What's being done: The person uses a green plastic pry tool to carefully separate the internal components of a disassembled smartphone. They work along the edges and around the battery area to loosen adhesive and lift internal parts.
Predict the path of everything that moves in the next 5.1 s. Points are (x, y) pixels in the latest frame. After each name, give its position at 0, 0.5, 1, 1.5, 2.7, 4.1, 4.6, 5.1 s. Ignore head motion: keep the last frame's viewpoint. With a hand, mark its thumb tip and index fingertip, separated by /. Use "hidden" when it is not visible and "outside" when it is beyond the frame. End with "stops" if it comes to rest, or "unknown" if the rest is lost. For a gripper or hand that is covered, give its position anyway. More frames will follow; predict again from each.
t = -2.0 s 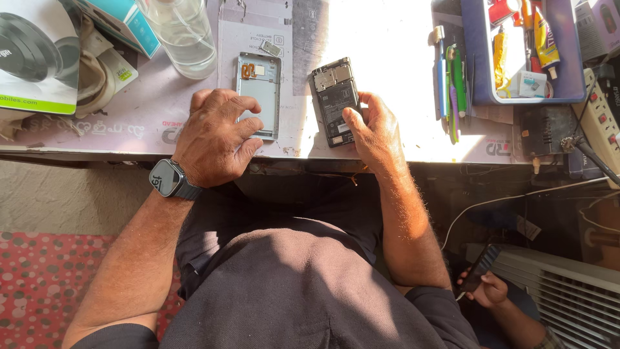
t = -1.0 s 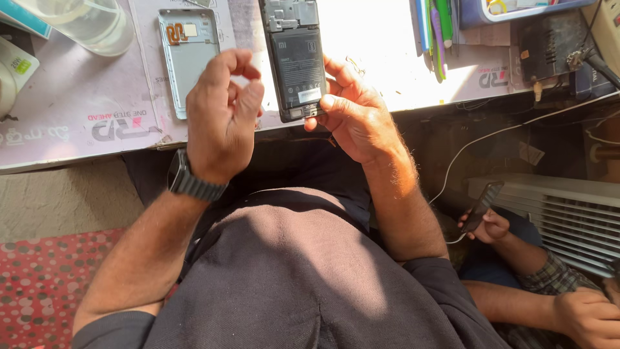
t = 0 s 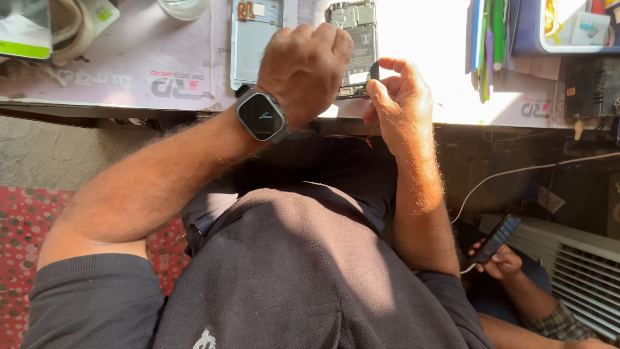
opened black smartphone body: (353, 50) (353, 45) (334, 46) (337, 59) (339, 56) (327, 51) stops
small SIM card tray: outside outside outside outside outside outside (281, 1) (235, 24)
left hand: (338, 45)/(336, 34) (328, 51)/(324, 45) (333, 41)/(365, 42) (305, 31)/(357, 45) (328, 24)/(354, 46) (272, 105)/(253, 67) (268, 115)/(252, 86) (272, 114)/(246, 86)
right hand: (367, 76)/(377, 55) (370, 65)/(384, 39) (362, 97)/(372, 76) (354, 100)/(365, 93) (348, 90)/(346, 68) (278, 61)/(291, 42) (276, 1)/outside (283, 17)/(288, 8)

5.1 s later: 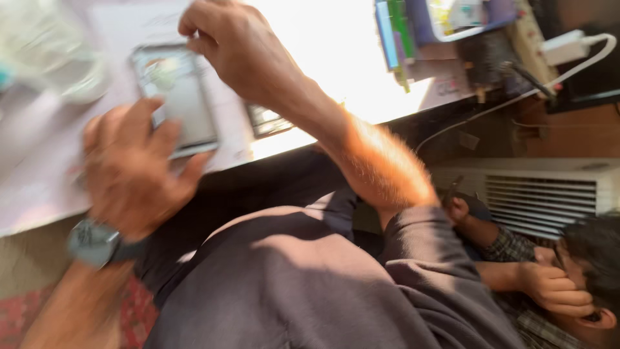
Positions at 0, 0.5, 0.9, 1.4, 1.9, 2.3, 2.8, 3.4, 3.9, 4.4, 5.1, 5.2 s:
green pointed pry tool: hidden hidden hidden (374, 55) (261, 107) (252, 114) (313, 54) outside outside outside outside outside
left hand: (208, 150)/(173, 127) (174, 158)/(152, 130) (178, 147)/(159, 121) (177, 145)/(164, 124) (170, 138)/(160, 126) (176, 137)/(160, 125) (185, 138)/(168, 121) (220, 135)/(215, 84) (211, 136)/(218, 94) (215, 135)/(219, 93) (217, 133)/(218, 92) (217, 131)/(217, 90)
right hand: (197, 48)/(200, 38) (414, 39)/(416, 35) (392, 41)/(387, 39) (378, 65)/(372, 68) (260, 129)/(256, 96) (248, 133)/(250, 102) (296, 62)/(294, 69) outside outside outside (275, 3)/outside (269, 5)/outside

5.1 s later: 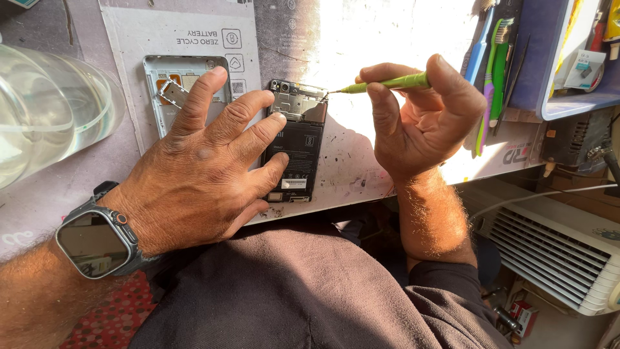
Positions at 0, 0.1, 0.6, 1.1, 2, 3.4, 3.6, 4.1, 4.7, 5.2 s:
green pointed pry tool: (383, 85) (379, 91) (355, 103) (360, 111) (361, 108) (363, 121) (364, 122) (368, 120) (370, 116) (365, 116)
left hand: (268, 209)/(276, 162) (269, 207)/(276, 160) (267, 209)/(274, 159) (268, 208)/(270, 163) (263, 213)/(273, 163) (269, 202)/(270, 177) stops
right hand: (375, 88)/(435, 62) (369, 98)/(418, 73) (354, 107)/(365, 92) (358, 121)/(374, 101) (369, 102)/(374, 95) (355, 106)/(364, 101) (360, 107)/(368, 106) (365, 108)/(374, 102) (362, 110)/(377, 101) (358, 105)/(367, 103)

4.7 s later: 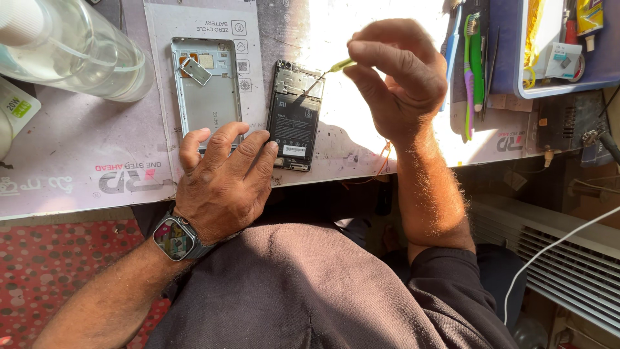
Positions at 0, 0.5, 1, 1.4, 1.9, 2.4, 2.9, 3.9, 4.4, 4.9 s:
green pointed pry tool: (347, 64) (344, 67) (347, 61) (342, 58) (350, 47) (348, 44) (365, 49) (351, 56) (346, 60) (355, 66)
left hand: (269, 171)/(271, 146) (267, 170)/(270, 145) (267, 168)/(270, 145) (290, 114)/(294, 76) (301, 59)/(311, 38) (313, 71)/(311, 50) (229, 77)/(219, 78) (215, 63)/(218, 76) (233, 67)/(220, 79) (198, 116)/(186, 121)
right hand: (341, 62)/(349, 46) (339, 61)/(343, 51) (349, 61)/(354, 36) (333, 62)/(347, 38) (349, 48)/(358, 27) (356, 38)/(370, 5) (383, 45)/(412, 10) (355, 43)/(382, 1) (358, 44)/(379, 14) (366, 41)/(390, 15)

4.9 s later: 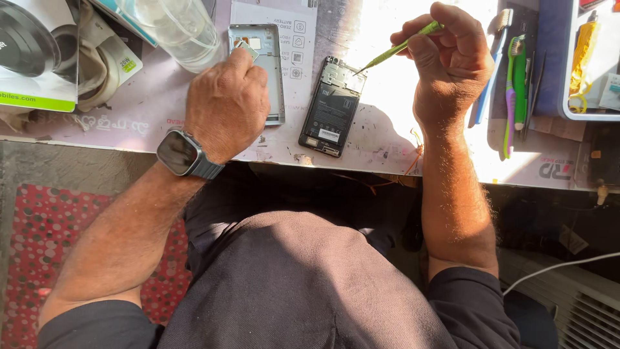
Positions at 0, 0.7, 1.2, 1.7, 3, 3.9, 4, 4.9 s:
silver phone back cover: (258, 75) (272, 58) (276, 53) stops
small SIM card tray: (246, 50) (269, 33) (270, 26) stops
green pointed pry tool: (398, 47) (399, 42) (399, 44) (389, 23) (374, 30) (364, 32) stops
left hand: (261, 88)/(251, 90) (268, 68)/(269, 68) (269, 81)/(269, 71) (313, 117)/(320, 62) (312, 121)/(313, 71) stops
right hand: (410, 27)/(433, 4) (406, 27)/(424, 2) (405, 36)/(428, 4) (395, 16)/outside (381, 37)/(397, 4) (370, 36)/(368, 23) (367, 44)/(370, 21) (368, 36)/(370, 17)

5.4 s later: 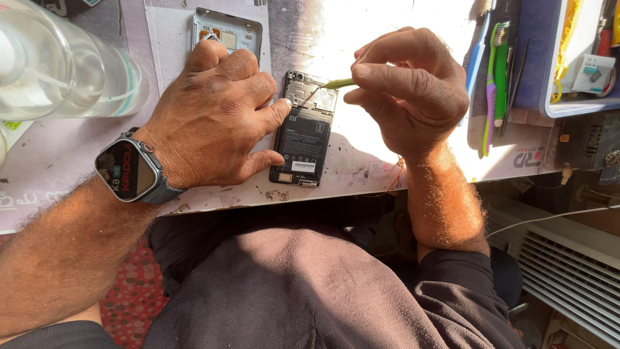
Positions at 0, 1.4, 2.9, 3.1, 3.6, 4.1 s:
right hand: (344, 97)/(356, 73) (343, 84)/(345, 71) (343, 89)/(352, 64) (343, 88)/(348, 70) (335, 95)/(343, 69) (352, 74)/(370, 40)

